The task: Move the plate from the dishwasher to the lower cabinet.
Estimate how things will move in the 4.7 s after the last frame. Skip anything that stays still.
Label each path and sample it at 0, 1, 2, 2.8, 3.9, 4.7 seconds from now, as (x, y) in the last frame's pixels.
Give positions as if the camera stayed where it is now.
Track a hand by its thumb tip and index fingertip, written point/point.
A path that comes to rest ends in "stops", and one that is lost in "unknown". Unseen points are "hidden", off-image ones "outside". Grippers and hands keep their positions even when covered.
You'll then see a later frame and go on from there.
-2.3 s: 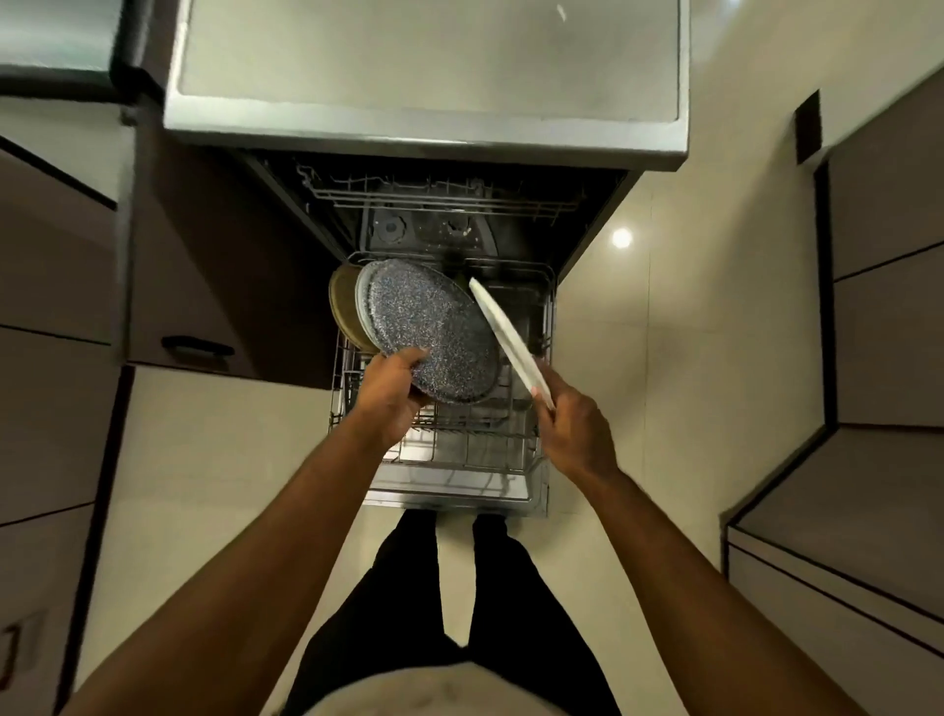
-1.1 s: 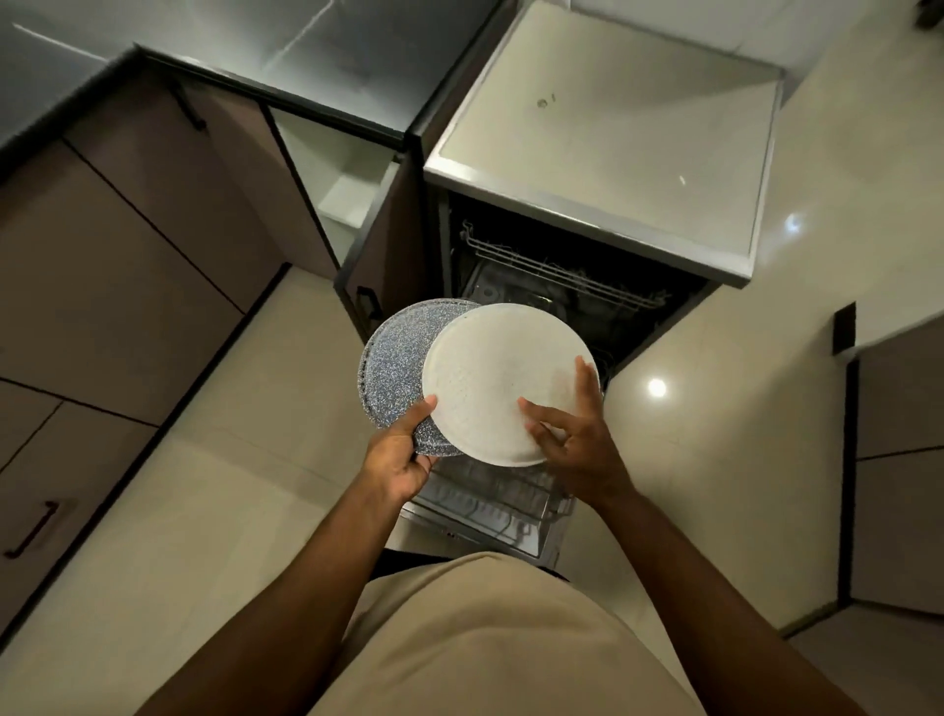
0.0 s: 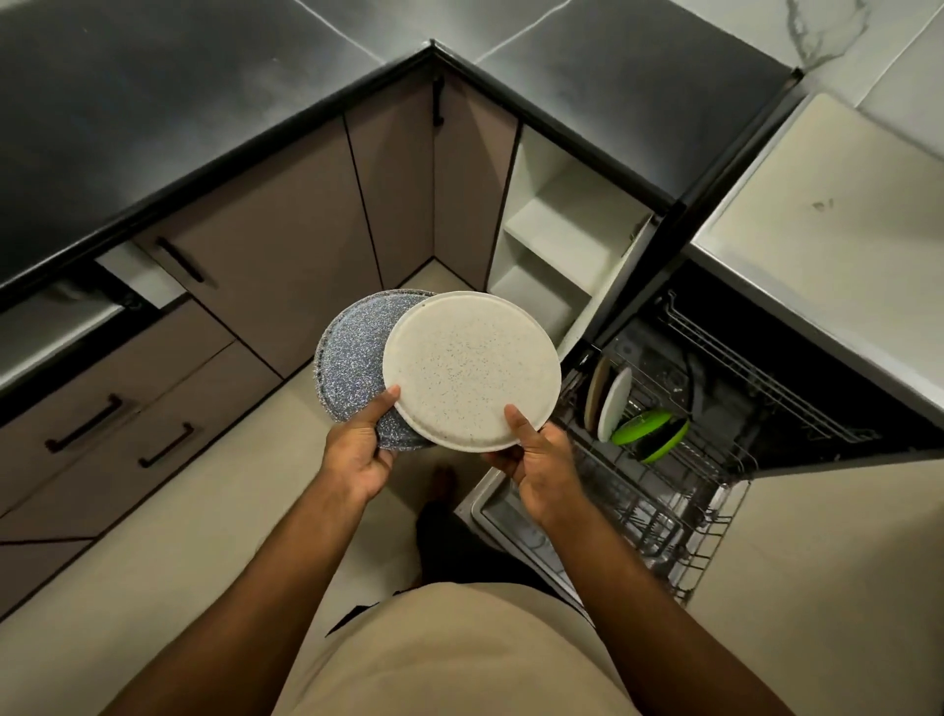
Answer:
blue-gray speckled plate: (376, 369) (425, 185) (513, 206) (543, 214) (581, 181) (587, 180)
cream white plate: (472, 371) (486, 224) (551, 231) (579, 239) (614, 202) (622, 193)
left hand: (407, 397)/(403, 394) (434, 222)/(434, 235) (519, 230)/(517, 235) (548, 222)/(548, 221) (583, 205)/(590, 188) (588, 200)/(587, 172)
right hand: (506, 410)/(508, 402) (444, 293)/(459, 233) (531, 273)/(533, 238) (561, 258)/(569, 236) (599, 210)/(610, 197) (615, 207)/(642, 199)

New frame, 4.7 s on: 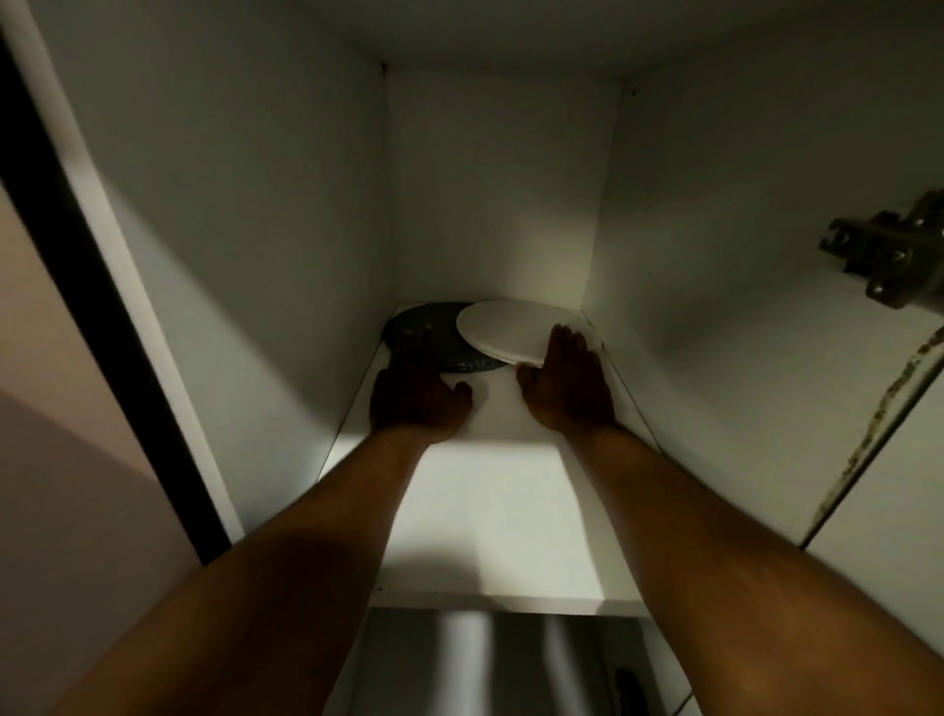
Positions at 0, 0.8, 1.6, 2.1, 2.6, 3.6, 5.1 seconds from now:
cream white plate: (524, 331) (544, 348) (544, 348) (544, 348) (544, 348) (544, 348) hidden
left hand: (463, 382)/(422, 335) (464, 537)/(416, 468) unknown
right hand: (523, 366)/(561, 325) (538, 546)/(574, 484) unknown

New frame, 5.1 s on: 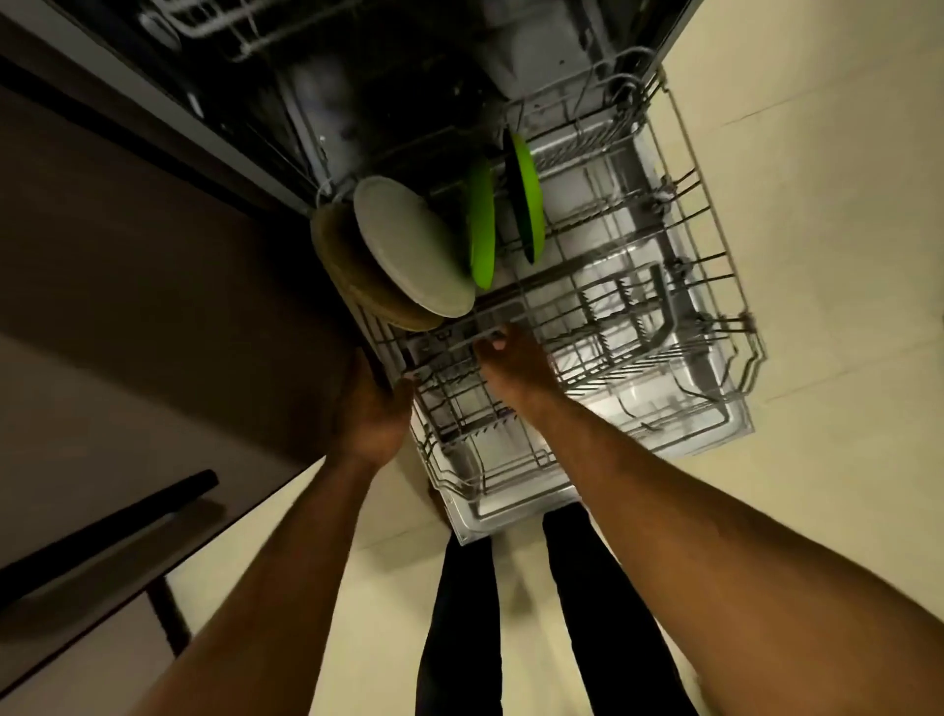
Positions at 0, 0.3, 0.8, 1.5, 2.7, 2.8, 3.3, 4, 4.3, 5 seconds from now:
tan speckled plate: (358, 273) (358, 273) (359, 266) (334, 294) hidden hidden hidden hidden hidden hidden
white speckled plate: (413, 247) (413, 247) (418, 250) (460, 325) hidden hidden hidden hidden hidden hidden
left hand: (424, 363)/(368, 353) (414, 326)/(398, 319) (384, 302)/(381, 287) (366, 359)/(367, 336) unknown
right hand: (477, 340)/(494, 329) (463, 297)/(462, 305) (455, 297)/(450, 298) (521, 386)/(505, 397) unknown

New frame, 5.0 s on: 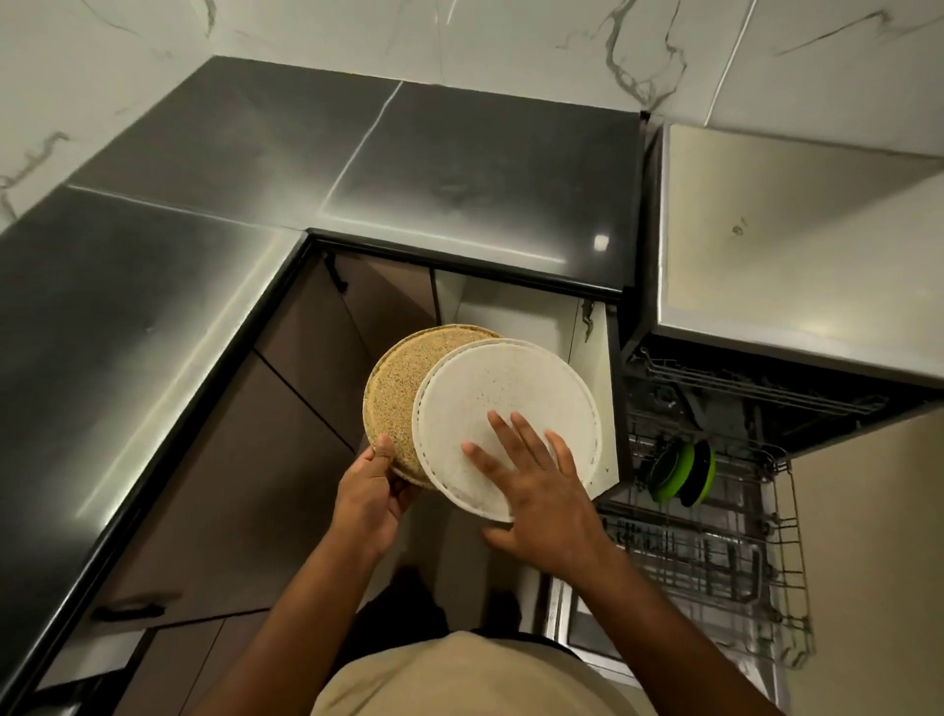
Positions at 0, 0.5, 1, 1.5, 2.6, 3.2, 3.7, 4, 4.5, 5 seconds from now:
tan speckled plate: (410, 402) (424, 354) (461, 354) (477, 339) (483, 316) stops
white speckled plate: (506, 428) (493, 364) (513, 369) (521, 350) (528, 325) (530, 320) stops
left hand: (390, 436)/(410, 433) (397, 364)/(414, 369) (444, 361)/(454, 363) (462, 348)/(468, 343) (499, 342)/(492, 317) (502, 335)/(494, 312) (495, 340)/(485, 315) (495, 337)/(486, 311) (476, 346)/(464, 320) (459, 423)/(451, 384)
right hand: (478, 526)/(468, 439) (481, 421)/(476, 375) (508, 409)/(499, 371) (523, 378)/(513, 353) (511, 342)/(519, 320) (515, 338)/(526, 314) (516, 341)/(532, 321) (518, 340)/(534, 320) (512, 347)/(537, 330) (509, 424)/(542, 403)

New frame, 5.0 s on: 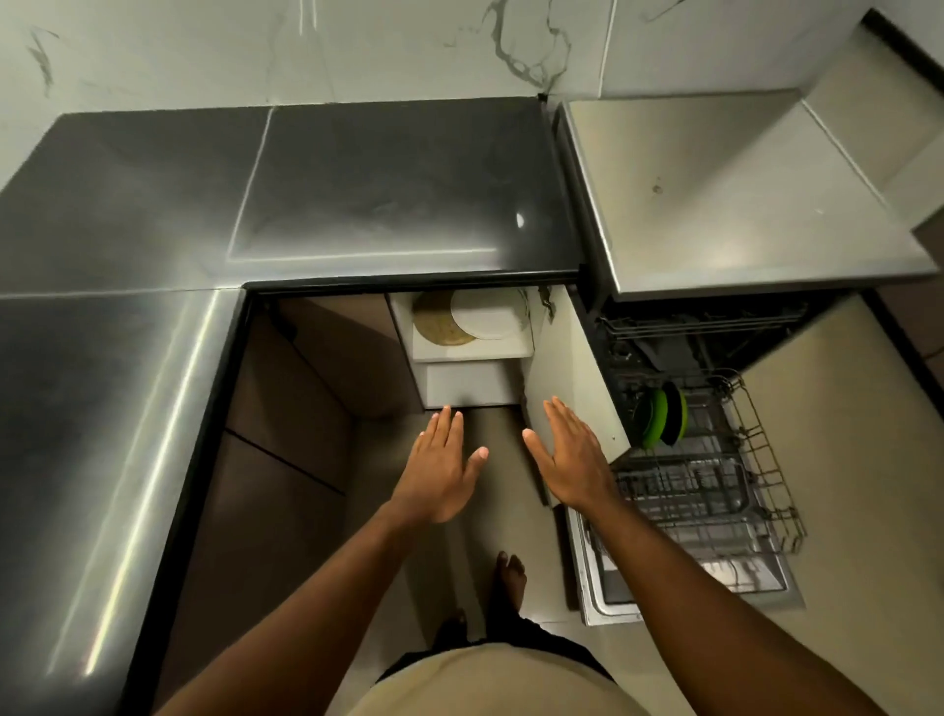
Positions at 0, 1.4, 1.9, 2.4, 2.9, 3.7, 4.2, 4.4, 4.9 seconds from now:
green divided plate: (651, 416) (651, 416) (651, 416) (651, 416) (651, 416) (651, 416) (654, 409) (657, 406) (674, 410)
green divided plate: (674, 413) (674, 413) (674, 413) (674, 413) (674, 413) (674, 413) (677, 406) (680, 403) (706, 422)
left hand: (480, 446)/(456, 409) (758, 596)/(720, 537) (749, 501)/(710, 465) (758, 462)/(717, 438) (710, 435)/(681, 421) (666, 443)/(643, 423) (655, 431)/(640, 419) (656, 428)/(644, 418) (671, 422)/(654, 417)
right hand: (528, 432)/(547, 400) (816, 593)/(823, 558) (819, 513)/(820, 492) (797, 472)/(799, 457) (758, 439)/(760, 432) (684, 431)/(686, 428) (672, 428)/(681, 417) (682, 423)/(684, 415) (712, 430)/(714, 427)

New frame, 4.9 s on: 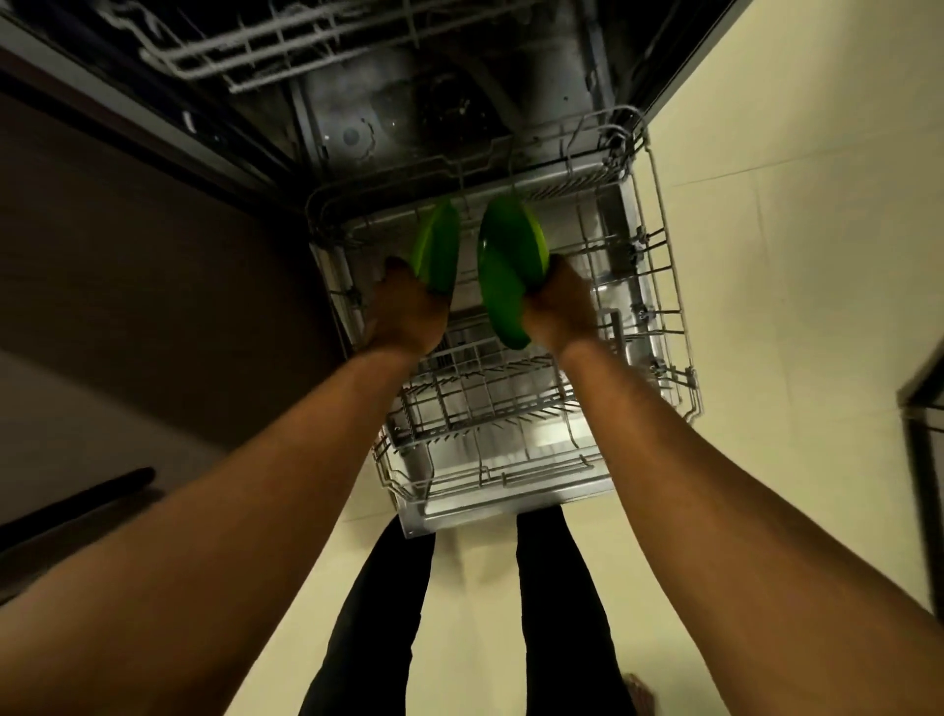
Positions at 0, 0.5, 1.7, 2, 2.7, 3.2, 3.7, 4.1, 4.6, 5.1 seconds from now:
green divided plate: (435, 257) (383, 380) outside outside outside outside outside outside (67, 436) (120, 272)
green divided plate: (512, 269) (534, 372) outside outside outside outside outside outside (190, 394) (187, 242)
left hand: (432, 284)/(410, 273) (376, 437)/(353, 395) outside outside outside outside outside outside (54, 444)/(63, 425) (123, 296)/(102, 273)
right hand: (518, 288)/(532, 273) (572, 409)/(583, 377) outside outside outside outside outside outside (201, 415)/(200, 386) (198, 265)/(190, 244)

